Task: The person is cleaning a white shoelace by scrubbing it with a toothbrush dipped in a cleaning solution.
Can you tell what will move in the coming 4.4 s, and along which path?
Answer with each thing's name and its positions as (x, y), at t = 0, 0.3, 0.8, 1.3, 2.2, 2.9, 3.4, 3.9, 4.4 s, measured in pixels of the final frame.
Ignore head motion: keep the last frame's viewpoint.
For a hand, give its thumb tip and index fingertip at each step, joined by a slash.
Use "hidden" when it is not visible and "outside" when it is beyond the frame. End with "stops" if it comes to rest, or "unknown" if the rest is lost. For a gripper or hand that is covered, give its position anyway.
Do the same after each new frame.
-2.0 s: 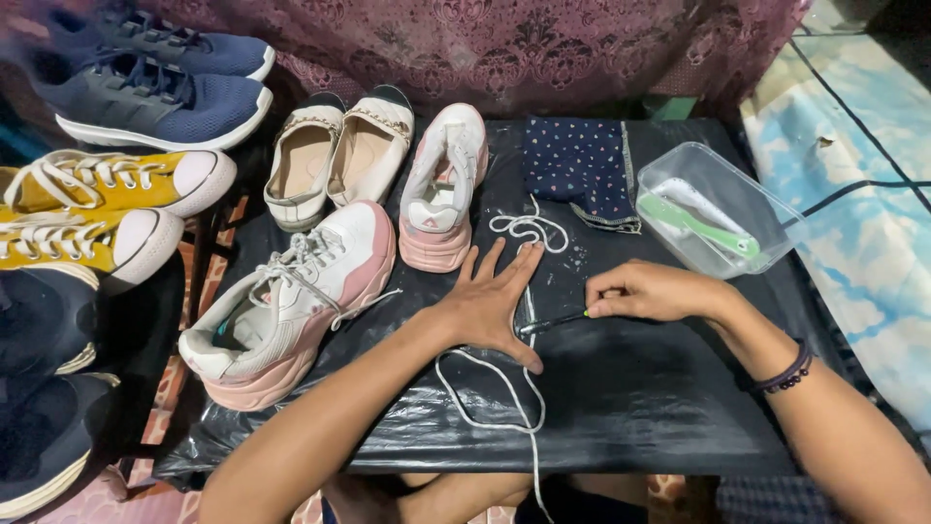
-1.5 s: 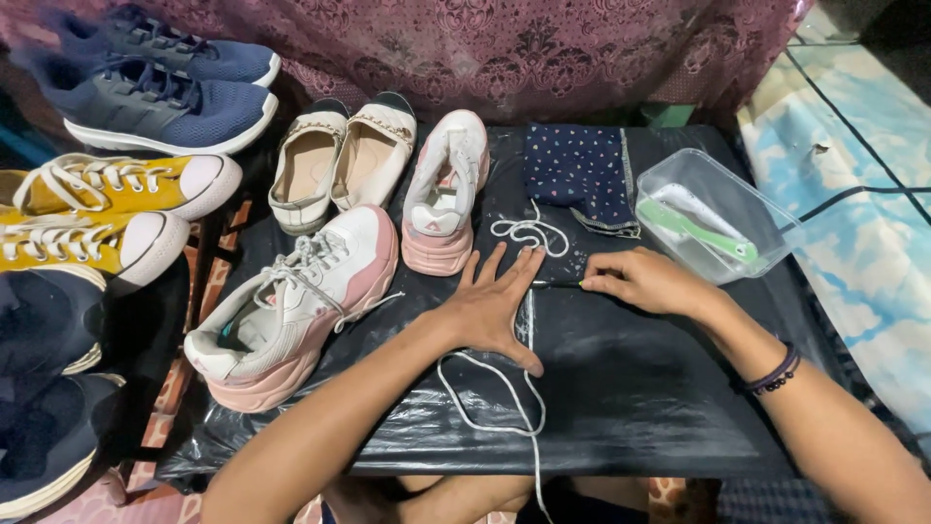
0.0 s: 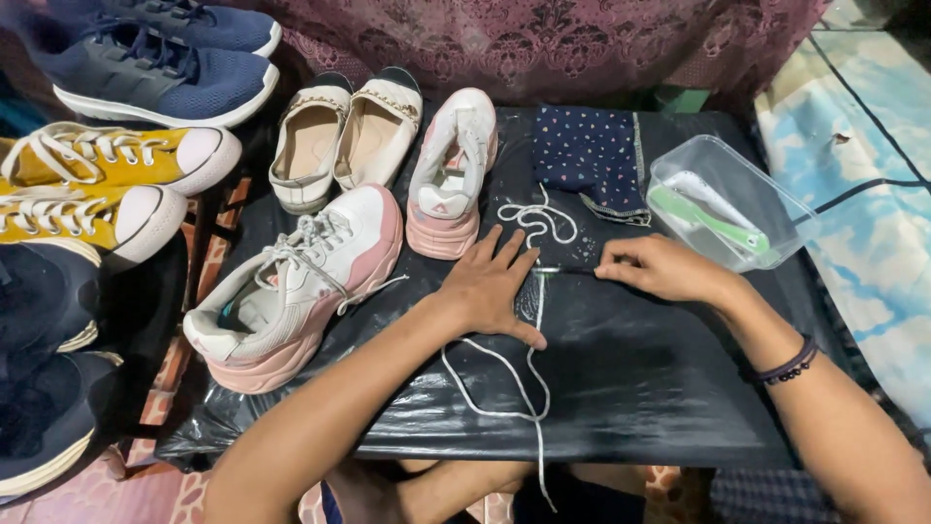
green and black toothbrush: (594, 271) (598, 301) (602, 298) (596, 265) (595, 259) (602, 279) (597, 300) (604, 311) (603, 302)
right hand: (600, 272)/(607, 281) (603, 302)/(610, 303) (608, 303)/(610, 301) (607, 271)/(612, 271) (603, 263)/(608, 265) (616, 281)/(626, 287) (608, 307)/(611, 305) (612, 318)/(624, 317) (610, 310)/(625, 309)

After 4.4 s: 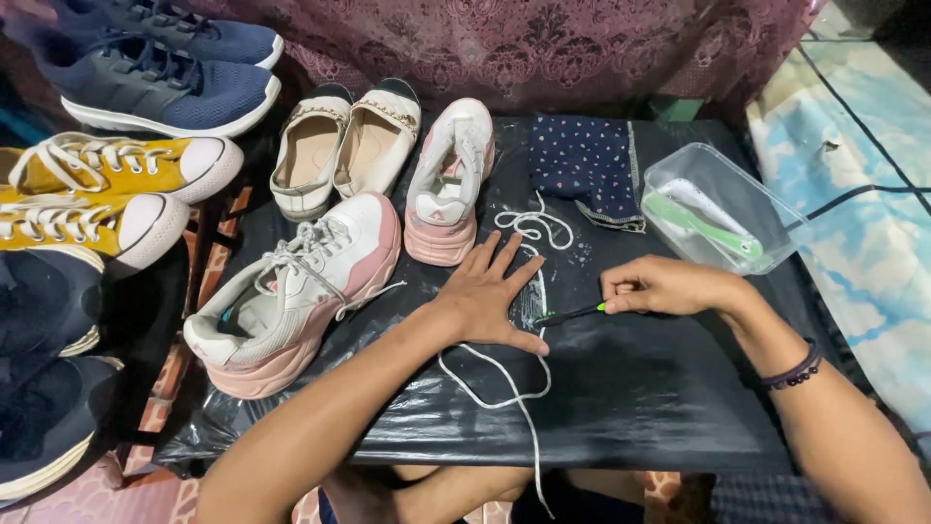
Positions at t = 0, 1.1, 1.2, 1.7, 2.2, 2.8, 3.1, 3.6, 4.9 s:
green and black toothbrush: (599, 307) (588, 291) (588, 293) (597, 314) (601, 319) (594, 300) (597, 285) (600, 295) (598, 322)
left hand: (548, 356)/(536, 262) (550, 338)/(553, 269) (548, 339)/(551, 273) (552, 349)/(541, 263) stops
right hand: (606, 315)/(621, 314) (597, 292)/(612, 299) (594, 296)/(611, 302) (607, 316)/(618, 319) (606, 325)/(622, 327) (603, 307)/(615, 310) (607, 290)/(618, 294) (607, 302)/(616, 308) (605, 327)/(609, 329)

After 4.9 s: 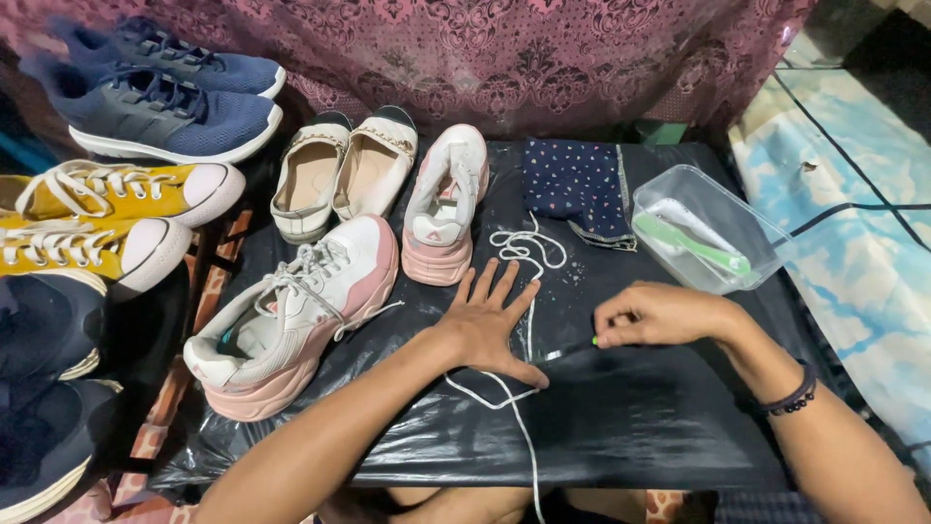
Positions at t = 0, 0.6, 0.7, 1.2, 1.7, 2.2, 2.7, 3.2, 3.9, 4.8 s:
green and black toothbrush: (594, 341) (587, 300) (586, 294) (584, 283) (590, 316) (588, 317) (597, 327) (597, 338) (586, 305) (584, 290)
left hand: (549, 388)/(534, 284) (554, 361)/(534, 280) (550, 354)/(536, 279) (550, 356)/(532, 287) (552, 362)/(526, 277) (553, 369)/(524, 275) (551, 375)/(524, 274) (552, 377)/(524, 275) (553, 378)/(524, 274) (543, 359)/(537, 298)
right hand: (601, 346)/(605, 347) (598, 304)/(598, 311) (596, 300)/(601, 306) (591, 281)/(599, 291) (603, 312)/(610, 326) (593, 322)/(604, 331) (602, 330)/(613, 335) (605, 342)/(615, 350) (597, 304)/(588, 308) (592, 286)/(611, 304)

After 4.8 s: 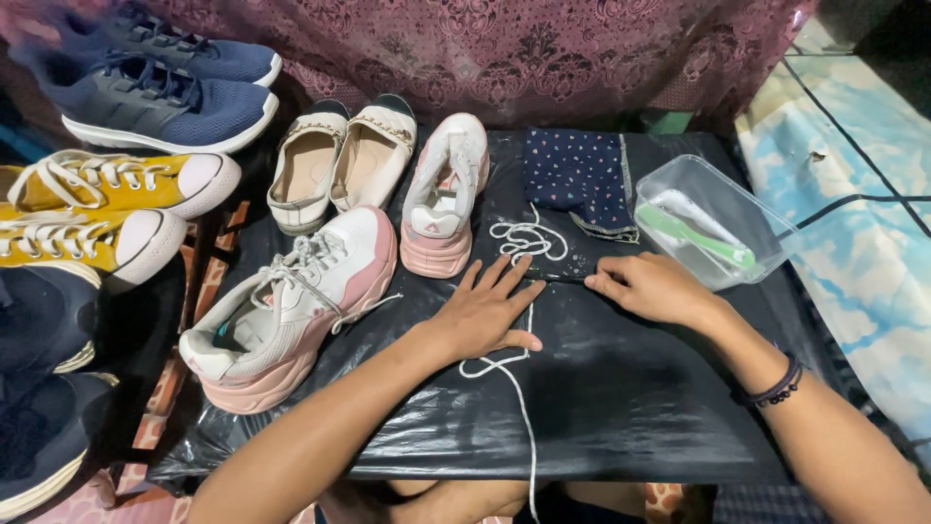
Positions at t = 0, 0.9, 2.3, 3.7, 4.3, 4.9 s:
green and black toothbrush: (585, 281) (587, 332) (691, 210) (707, 219) (681, 202) (699, 203)
left hand: (543, 350)/(538, 289) (543, 372)/(533, 279) (536, 379)/(537, 273) stops
right hand: (594, 277)/(612, 296) (596, 329)/(587, 337) (697, 222)/(703, 203) (735, 232)/(706, 211) (664, 208)/(655, 191) (686, 208)/(672, 201)

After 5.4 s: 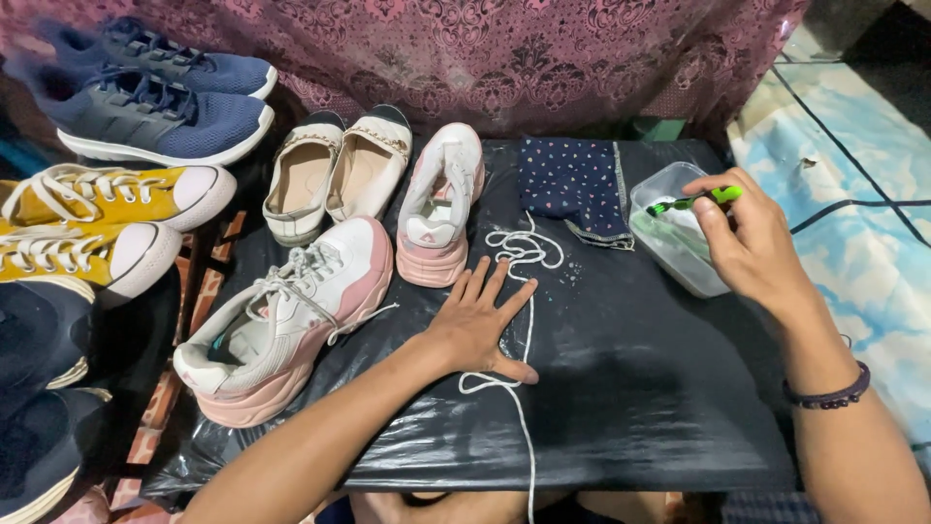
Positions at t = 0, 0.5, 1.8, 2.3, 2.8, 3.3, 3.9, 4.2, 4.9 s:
green and black toothbrush: (698, 199) (705, 204) (776, 186) (748, 204) (643, 263) (604, 265) stops
loose white shoelace: (531, 323) (531, 323) (534, 335) (546, 319) (548, 311) (531, 313) (517, 333) (522, 311) (519, 328)
left hand: (536, 383)/(534, 279) (536, 382)/(535, 279) (524, 325)/(535, 321) (517, 290)/(539, 280) (541, 315)/(519, 295) (525, 326)/(518, 321) (488, 343)/(480, 334) (514, 341)/(504, 318) (497, 320)/(492, 308)
right hand: (702, 201)/(685, 192) (715, 199)/(694, 197) (815, 169)/(819, 162) (807, 186)/(814, 184) (674, 246)/(672, 236) (629, 241)/(629, 231) stops

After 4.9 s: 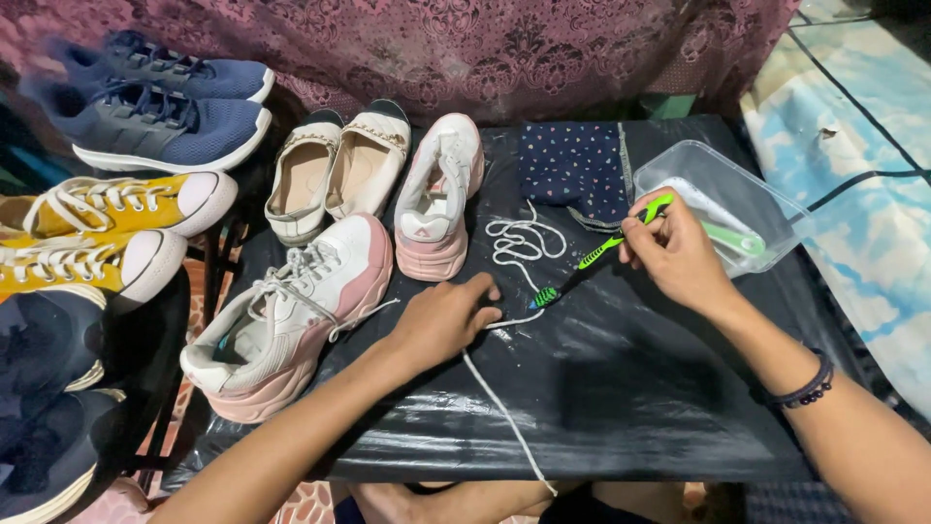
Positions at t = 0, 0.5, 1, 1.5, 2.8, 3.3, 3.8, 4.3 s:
green and black toothbrush: (604, 249) (602, 248) (615, 242) (634, 244) (590, 293) (590, 288) (594, 285) (594, 313)
loose white shoelace: (516, 320) (512, 327) (532, 294) (527, 293) (529, 316) (529, 320) stops
left hand: (494, 312)/(489, 300) (470, 374)/(448, 341) (531, 338)/(537, 313) (518, 303)/(540, 281) (542, 358)/(526, 265) (541, 369)/(526, 265) (540, 374)/(525, 267) (540, 377)/(524, 268)
right hand: (627, 221)/(632, 211) (626, 222)/(631, 211) (646, 212)/(647, 206) (664, 215)/(668, 214) (604, 293)/(587, 291) (605, 294)/(590, 287) (606, 291)/(588, 284) (604, 320)/(588, 313)

